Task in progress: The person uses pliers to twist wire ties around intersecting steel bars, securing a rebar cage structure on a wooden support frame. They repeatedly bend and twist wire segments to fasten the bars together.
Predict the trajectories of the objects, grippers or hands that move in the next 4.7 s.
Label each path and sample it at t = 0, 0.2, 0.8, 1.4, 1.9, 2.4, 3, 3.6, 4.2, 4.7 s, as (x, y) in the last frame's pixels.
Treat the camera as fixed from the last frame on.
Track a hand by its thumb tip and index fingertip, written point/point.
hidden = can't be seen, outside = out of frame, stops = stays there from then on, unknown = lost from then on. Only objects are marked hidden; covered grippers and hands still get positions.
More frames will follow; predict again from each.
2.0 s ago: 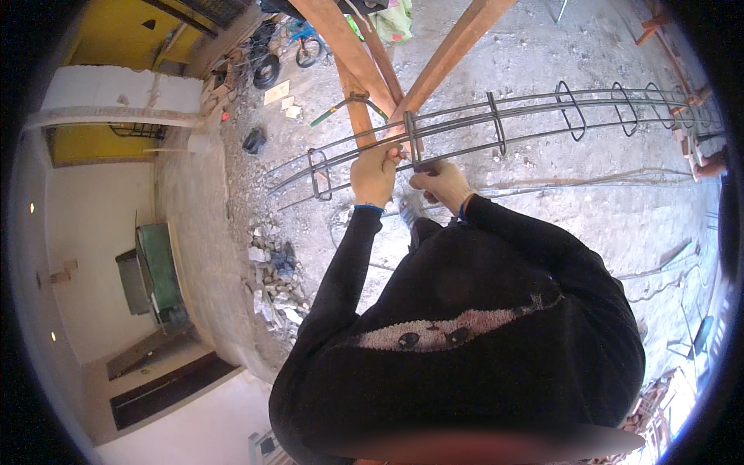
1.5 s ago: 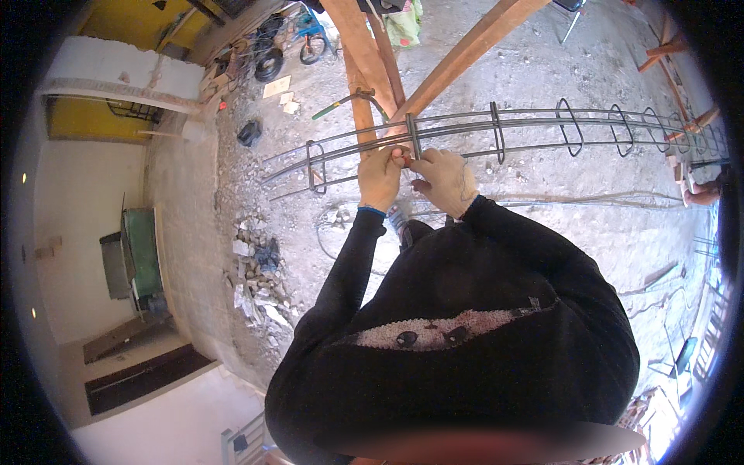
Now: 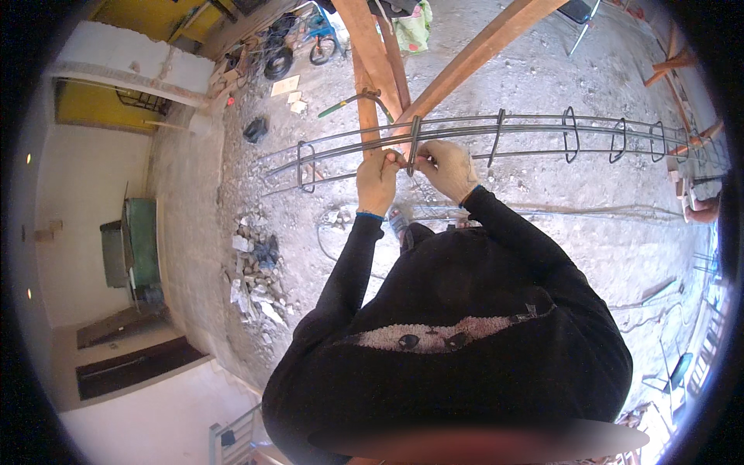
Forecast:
thin steel tie wire: (408, 166) (404, 173) (413, 173) (410, 176) (406, 176) (409, 177) (404, 167) (401, 168) (402, 189) (401, 189)
left hand: (392, 158)/(394, 159) (394, 155)/(396, 159) (398, 160)/(402, 161) (401, 163)/(402, 161) (399, 164)/(400, 164) (401, 166)/(402, 163) (393, 158)/(395, 160) (392, 166)/(393, 163) (394, 189)/(398, 188) (394, 190)/(396, 184)
right hand: (419, 160)/(422, 156) (424, 145)/(427, 142) (432, 118)/(432, 114) (426, 120)/(424, 116) (421, 119)/(415, 113) (423, 175)/(416, 156) (411, 175)/(406, 162) (409, 173)/(405, 158) (415, 153)/(416, 151) (411, 155)/(414, 151)

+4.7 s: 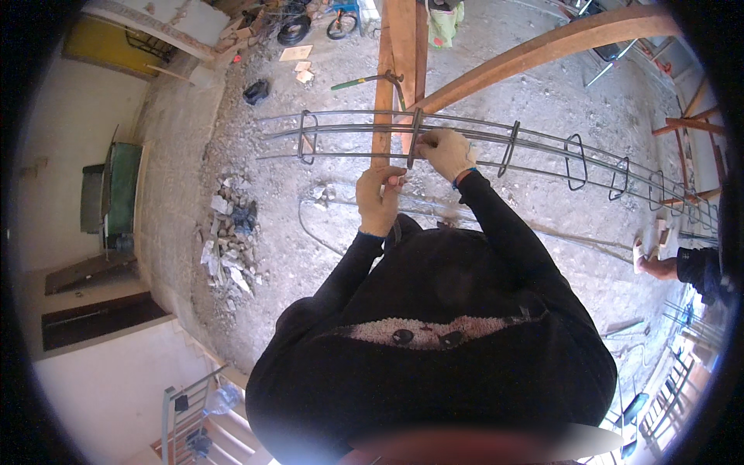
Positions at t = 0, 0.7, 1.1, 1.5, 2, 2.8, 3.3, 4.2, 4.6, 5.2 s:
thin steel tie wire: (405, 178) (421, 202) (434, 206) (462, 190) (460, 203) (486, 191) (463, 206) (474, 222) (473, 212) (457, 207)
left hand: (398, 178)/(401, 173) (406, 169)/(403, 174) (412, 169)/(411, 173) (417, 193)/(415, 198) (401, 186)/(401, 185) (447, 207)/(448, 201) (440, 185)/(443, 181) (458, 214)/(456, 208) (436, 190)/(435, 187) (420, 206)/(418, 201)
right hand: (419, 147)/(422, 143) (436, 237)/(433, 226) (473, 244)/(470, 237) (508, 199)/(501, 186) (526, 219)/(523, 216) (520, 198)/(518, 196) (499, 240)/(496, 235) (497, 240)/(497, 225) (510, 235)/(506, 223) (483, 214)/(480, 207)

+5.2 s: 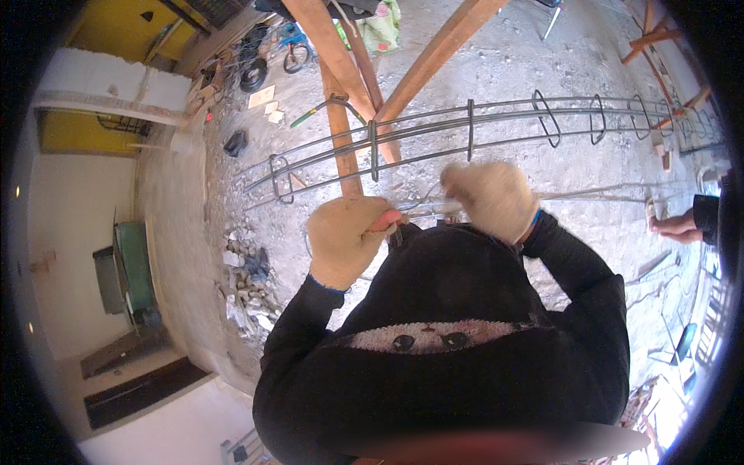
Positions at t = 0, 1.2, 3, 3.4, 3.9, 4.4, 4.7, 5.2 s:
thin steel tie wire: (423, 206) (385, 202) (382, 193) (375, 173) (369, 176) (377, 174) (388, 175) (390, 173)
left hand: (387, 216)/(384, 211) (309, 236)/(320, 236) (362, 211)/(350, 203) (371, 170)/(363, 165) (363, 173)/(359, 168) (370, 183)/(375, 158) (384, 180)/(383, 156) (383, 180)/(379, 156)
right hand: (452, 205)/(447, 198) (402, 193)/(400, 198) (389, 187)/(383, 189) (387, 183)/(382, 183) (375, 178)/(377, 186) (384, 178)/(380, 176) (393, 177)/(392, 178) (396, 174)/(395, 176)

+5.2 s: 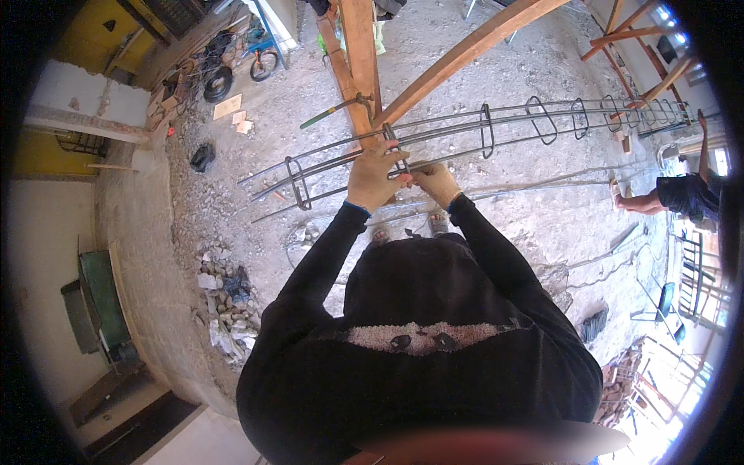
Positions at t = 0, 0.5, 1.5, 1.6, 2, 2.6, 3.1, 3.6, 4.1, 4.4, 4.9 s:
thin steel tie wire: (409, 173) (408, 171) (403, 173) (404, 174) (404, 176) (402, 183) (405, 174) (401, 177) (397, 167) (397, 164) (404, 170)
left hand: (410, 179)/(405, 156) (405, 177)/(405, 167) (398, 173)/(402, 162) (399, 173)/(403, 163) (397, 175)/(398, 165) (402, 170)/(401, 163) (401, 171)/(402, 164) (403, 177)/(403, 167) (395, 169)/(397, 166) stops
right hand: (411, 174)/(408, 176) (411, 177)/(409, 176) (406, 177)/(408, 176) (410, 175)/(410, 176) (410, 179)/(407, 184) (404, 196)/(405, 197) (413, 178)/(414, 182) (409, 180)/(406, 180) (400, 166)/(401, 167) (395, 177)/(399, 162) (398, 177)/(402, 157)

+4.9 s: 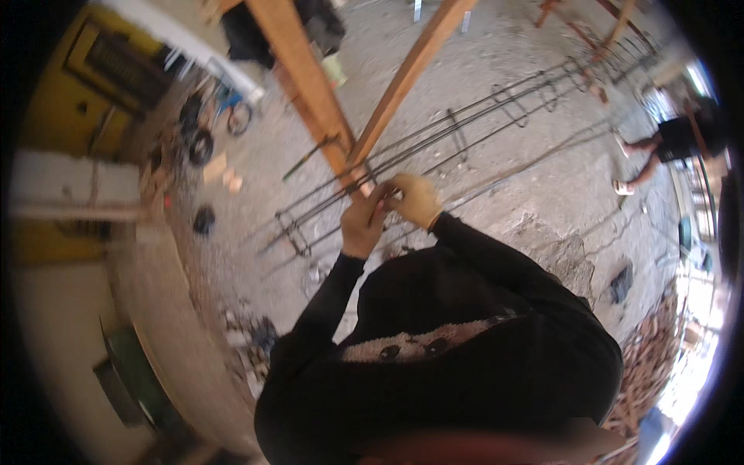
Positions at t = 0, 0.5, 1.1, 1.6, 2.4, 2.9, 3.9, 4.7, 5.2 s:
thin steel tie wire: (388, 195) (384, 196) (381, 199) (381, 200) (376, 202) (372, 197) (380, 203) hidden hidden
left hand: (381, 203)/(383, 185) (380, 206)/(384, 192) (368, 187)/(374, 190) (375, 198)/(376, 194) (362, 191)/(357, 187) (367, 192)/(364, 184) (366, 320)/(369, 313) (416, 194)/(401, 183) (401, 193)/(383, 185)
right hand: (384, 203)/(384, 183) (388, 200)/(386, 191) (390, 214)/(388, 197) (390, 205)/(391, 196) (388, 201)/(387, 196) (388, 203)/(376, 193) (388, 201)/(389, 195) (380, 199)/(383, 195) (366, 198)/(368, 191)

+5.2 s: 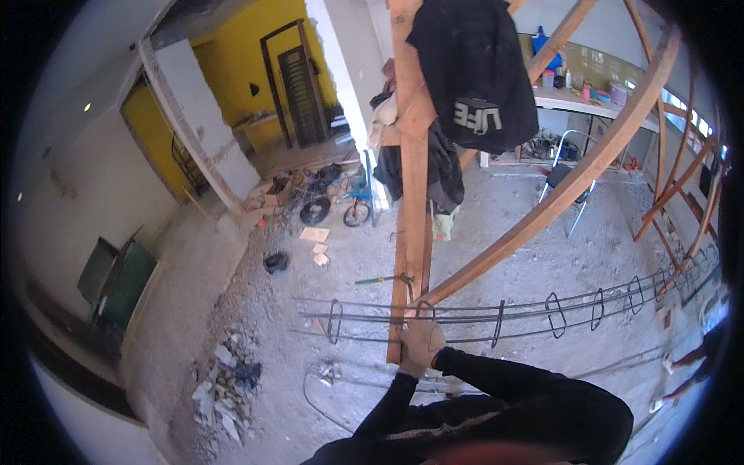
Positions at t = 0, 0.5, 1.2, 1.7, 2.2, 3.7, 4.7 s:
left hand: (432, 349)/(424, 336) (431, 350)/(421, 336) (444, 344)/(440, 338) (424, 360)/(429, 359) (414, 366)/(417, 374) (416, 377)/(404, 369) (423, 357)/(429, 368)
right hand: (402, 335)/(407, 331) (404, 339)/(400, 335) (412, 342)/(410, 337) (411, 341)/(411, 335) (413, 343)/(412, 337) (412, 344)/(414, 340) (419, 353)/(414, 341)

